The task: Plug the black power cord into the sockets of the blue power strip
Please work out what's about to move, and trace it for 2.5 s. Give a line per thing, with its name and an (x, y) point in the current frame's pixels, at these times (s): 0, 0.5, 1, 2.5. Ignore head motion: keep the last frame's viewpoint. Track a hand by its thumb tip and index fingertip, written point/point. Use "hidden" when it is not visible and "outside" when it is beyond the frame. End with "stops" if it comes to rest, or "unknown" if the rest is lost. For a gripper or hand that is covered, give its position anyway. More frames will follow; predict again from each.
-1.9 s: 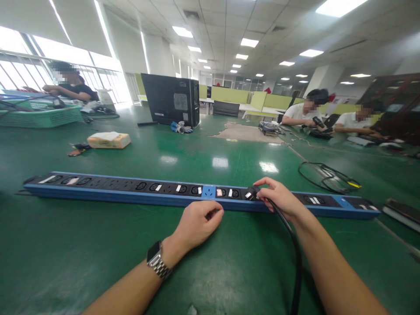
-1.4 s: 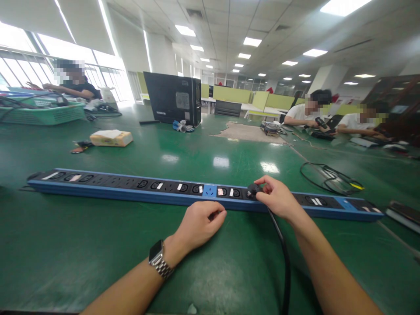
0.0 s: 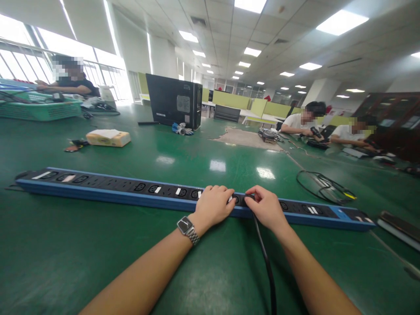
black power cord with plug: (250, 199) (296, 200) (300, 205) (356, 205)
right hand: (247, 196)/(247, 196) (296, 194)/(293, 192) (301, 200)/(298, 198) (346, 197)/(358, 208)

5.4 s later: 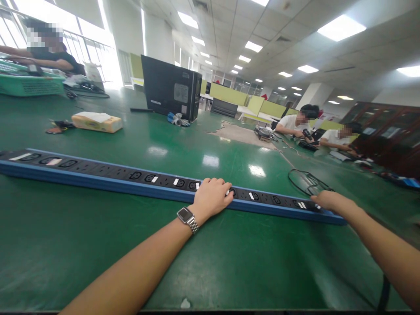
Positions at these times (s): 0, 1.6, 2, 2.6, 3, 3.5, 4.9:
black power cord with plug: hidden (313, 205) (302, 197) (286, 200) (284, 201) (282, 200) (247, 195)

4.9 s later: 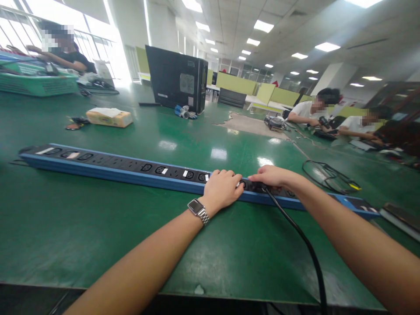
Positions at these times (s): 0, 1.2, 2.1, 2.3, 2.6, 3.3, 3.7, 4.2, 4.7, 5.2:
black power cord with plug: (258, 186) (257, 184) (252, 160) (218, 160) (216, 175) (220, 178) (183, 141) (172, 168) (175, 170) (215, 178)
left hand: (244, 184)/(240, 182) (270, 190)/(271, 198) (258, 165)/(258, 173) (217, 157)/(221, 172) (218, 171)/(216, 186) (222, 174)/(221, 191) (171, 138)/(183, 160) (170, 165)/(162, 179) (175, 166)/(172, 180) (216, 175)/(214, 192)
right hand: (248, 178)/(260, 186) (257, 175)/(259, 182) stops

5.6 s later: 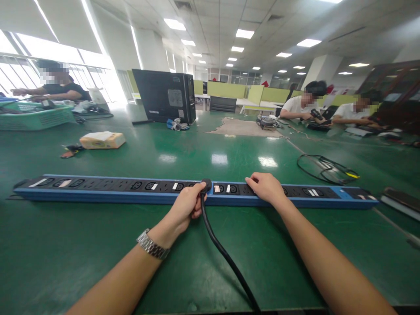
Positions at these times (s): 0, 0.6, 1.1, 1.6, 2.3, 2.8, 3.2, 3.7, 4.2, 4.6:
black power cord with plug: (206, 186) (214, 178) (253, 185) (248, 187) (250, 188) (247, 189) (245, 187) (297, 180) (298, 189) (299, 190)
left hand: (207, 182)/(205, 200) (216, 180)/(216, 198) (251, 182)/(257, 198) (224, 176)/(228, 183) (241, 195)/(250, 187) (245, 202)/(241, 186) stops
right hand: (247, 178)/(251, 185) (250, 171)/(252, 181) (252, 172)/(248, 178) (247, 177)/(239, 184) (248, 181)/(243, 183) (246, 178)/(246, 180) (242, 191)/(240, 184) (296, 184)/(293, 176) (299, 191)/(292, 184) (298, 194)/(293, 185)

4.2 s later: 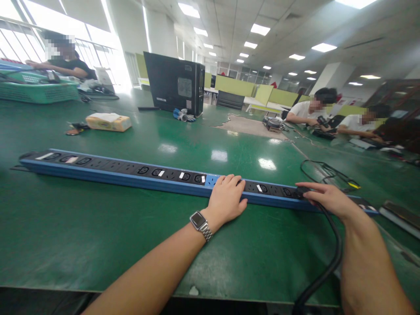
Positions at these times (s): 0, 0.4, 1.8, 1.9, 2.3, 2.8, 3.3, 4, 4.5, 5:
black power cord with plug: (302, 192) (303, 192) (351, 183) (360, 176) (349, 195) (346, 197) (349, 201) (337, 191) (335, 193) (345, 186)
right hand: (303, 194)/(296, 186) (302, 196)/(297, 187) (349, 185)/(348, 181) (354, 180)/(355, 174) (346, 195)/(343, 191) (347, 195)/(343, 192) (345, 200)/(342, 193) (337, 190)/(334, 189) (332, 193)/(330, 192) (346, 186)/(343, 183)

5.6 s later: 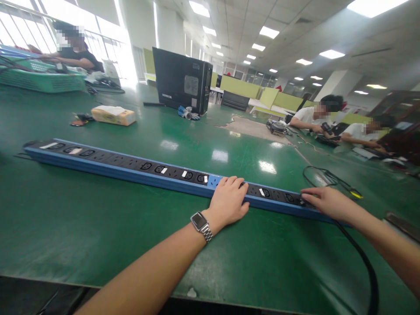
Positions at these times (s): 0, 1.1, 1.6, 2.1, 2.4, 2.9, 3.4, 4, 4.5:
black power cord with plug: (305, 199) (251, 190) (256, 190) (272, 164) (219, 170) (218, 179) (217, 180) (255, 184) (256, 189)
left hand: (249, 203)/(249, 186) (246, 194)/(249, 187) (259, 201)/(254, 210) (289, 186)/(285, 181) (221, 166)/(224, 180) (219, 175)/(218, 193) (221, 179)/(220, 194) (257, 184)/(260, 197) (260, 190)/(264, 212)
right hand: (302, 195)/(300, 194) (254, 181)/(255, 184) (267, 178)/(265, 181) unknown

